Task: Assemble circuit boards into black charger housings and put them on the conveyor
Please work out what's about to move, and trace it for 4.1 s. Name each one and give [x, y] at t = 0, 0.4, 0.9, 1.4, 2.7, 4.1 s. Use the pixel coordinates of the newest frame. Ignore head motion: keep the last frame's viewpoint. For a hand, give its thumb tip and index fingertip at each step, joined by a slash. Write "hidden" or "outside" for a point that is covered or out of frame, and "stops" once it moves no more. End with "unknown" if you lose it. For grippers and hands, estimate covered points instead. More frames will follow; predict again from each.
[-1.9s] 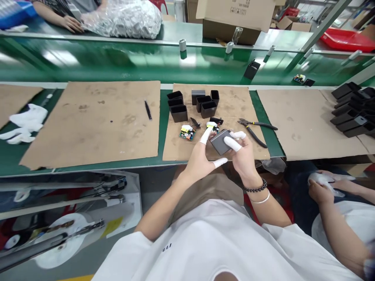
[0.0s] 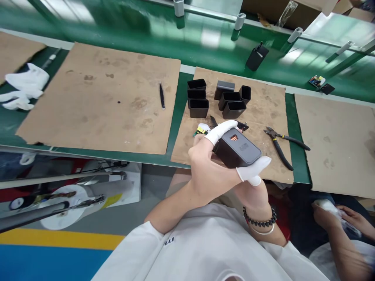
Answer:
black charger housing with board and plug cap: [237, 148] [248, 155] [268, 64] [256, 60] stops
black charger housing: [199, 108] [199, 108] [199, 108] [199, 108] [228, 151] [233, 153]
green circuit board with wired plug cap: [317, 82] [317, 82] [317, 82] [305, 65] [280, 114] [273, 152]
left hand: [269, 155]/[238, 124] [256, 170]/[246, 131] [197, 139]/[198, 126] [191, 136]/[193, 130] [228, 164]/[221, 134] [235, 172]/[237, 138]
right hand: [242, 168]/[220, 146] [259, 167]/[251, 133] [263, 69]/[266, 54] [286, 78]/[288, 74] [255, 118]/[260, 113] [253, 155]/[259, 144]

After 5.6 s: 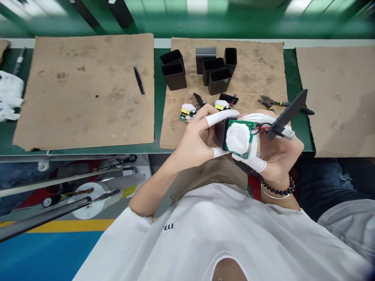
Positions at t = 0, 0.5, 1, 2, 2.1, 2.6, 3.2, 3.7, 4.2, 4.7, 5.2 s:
black charger housing: [221, 134] [221, 133] [221, 134] [222, 135] [222, 135] [217, 137] [216, 141] [216, 144] [217, 138] [216, 131] [220, 138]
green circuit board with wired plug cap: [239, 138] [238, 137] [236, 136] [236, 138] [235, 137] [229, 137] [228, 143] [224, 145] [223, 134] [216, 129] [222, 137]
left hand: [238, 152]/[240, 116] [240, 154]/[240, 116] [239, 152]/[241, 115] [239, 155]/[240, 119] [238, 153]/[239, 118] [231, 156]/[231, 121] [229, 155]/[231, 126] [225, 162]/[228, 133] [223, 146]/[220, 123] [217, 140]/[212, 120] [223, 142]/[221, 122]

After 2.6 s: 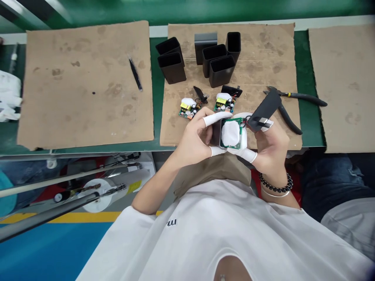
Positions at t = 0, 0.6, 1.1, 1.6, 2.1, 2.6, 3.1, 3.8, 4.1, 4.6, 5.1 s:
black charger housing: [219, 133] [218, 138] [218, 141] [219, 135] [217, 127] [222, 134] [220, 126] [244, 131] [248, 134] [235, 132] [233, 128]
green circuit board with wired plug cap: [232, 133] [231, 140] [227, 141] [226, 130] [218, 124] [224, 134] hidden hidden hidden hidden hidden
left hand: [235, 153]/[234, 116] [232, 153]/[234, 121] [227, 160]/[231, 129] [226, 143]/[223, 118] [220, 137]/[214, 115] [226, 139]/[224, 117] [225, 134]/[222, 116] [198, 141]/[192, 124] [216, 142]/[215, 125] [243, 140]/[234, 115] [243, 136]/[227, 121]
right hand: [225, 152]/[238, 120] [226, 155]/[234, 127] [242, 146]/[257, 100] [231, 130]/[239, 119] [222, 138]/[221, 124] [233, 129]/[233, 117] [222, 134]/[218, 123] [245, 135]/[251, 126] [242, 136]/[247, 133] [251, 129]/[244, 128] [242, 131]/[230, 135]

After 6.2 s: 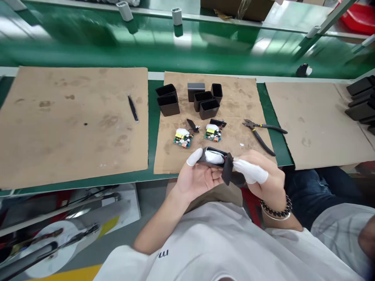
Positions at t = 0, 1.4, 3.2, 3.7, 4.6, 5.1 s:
black charger housing: [212, 157] [225, 59] [180, 57] stops
black charger housing: [169, 105] [169, 105] [209, 151] [210, 152] [215, 157] [217, 157]
green circuit board with wired plug cap: [305, 71] [305, 71] [236, 118] [244, 124] [237, 163] [238, 165]
left hand: [204, 145]/[218, 157] [181, 161]/[173, 151] [201, 158]/[204, 149] [210, 170]/[207, 129] [219, 166]/[222, 140] [220, 163]/[224, 140]
right hand: [240, 168]/[229, 169] [234, 50]/[237, 50] [243, 122]/[232, 115] [246, 133]/[245, 123] [229, 176]/[241, 147] [231, 174]/[240, 145]

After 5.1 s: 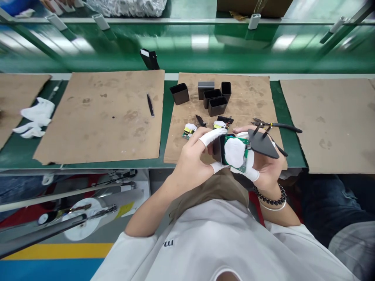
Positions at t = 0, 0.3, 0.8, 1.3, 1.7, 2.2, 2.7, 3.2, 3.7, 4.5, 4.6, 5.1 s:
black charger housing: [219, 149] [218, 146] [218, 148] [217, 148] [218, 149] [214, 153] [212, 156] [213, 154] [215, 155] [210, 153] stops
green circuit board with wired plug cap: [236, 153] [235, 150] [231, 151] [229, 149] [227, 151] [221, 154] [218, 156] [220, 152] [218, 151] [207, 150] [207, 151] hidden
left hand: [223, 156]/[227, 133] [230, 158]/[230, 132] [236, 159]/[232, 132] [231, 154]/[228, 132] [231, 158]/[227, 133] [226, 161]/[222, 138] [221, 168]/[217, 144] [206, 160]/[214, 141] [211, 162]/[215, 143] [210, 161]/[208, 141] [211, 161]/[208, 141] [210, 157]/[209, 140]
right hand: [231, 165]/[240, 137] [231, 164]/[241, 139] [230, 163]/[236, 137] [227, 166]/[233, 132] [228, 160]/[230, 140] [226, 161]/[222, 146] [228, 161]/[232, 139] [233, 152]/[229, 136] [222, 154]/[220, 146] [214, 156]/[208, 148] [213, 157]/[210, 148] [207, 159]/[206, 149]

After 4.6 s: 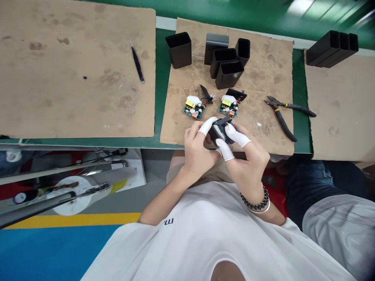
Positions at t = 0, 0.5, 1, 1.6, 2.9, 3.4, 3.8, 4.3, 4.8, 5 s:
black charger housing: [219, 133] [218, 132] [219, 131] [246, 131] [240, 146] [238, 145] [210, 134] [196, 131] [207, 127] [213, 124]
green circuit board with wired plug cap: [219, 130] hidden hidden hidden hidden hidden [216, 144] [215, 137] [213, 129] [225, 131]
left hand: [216, 143]/[215, 119] [216, 139]/[217, 118] [219, 140]/[215, 117] [200, 145]/[192, 126] [256, 165]/[234, 137] [252, 162]/[228, 137] [196, 121]/[212, 127] [189, 125]/[197, 115] [195, 112]/[208, 124] [209, 112]/[215, 119]
right hand: [223, 139]/[221, 127] [215, 141]/[214, 128] [222, 141]/[220, 130] [235, 141]/[239, 133] [237, 137]/[222, 146] [235, 143]/[215, 151] [228, 145]/[229, 124] [234, 145]/[237, 134] [240, 134]/[238, 137] [224, 148]/[234, 112]

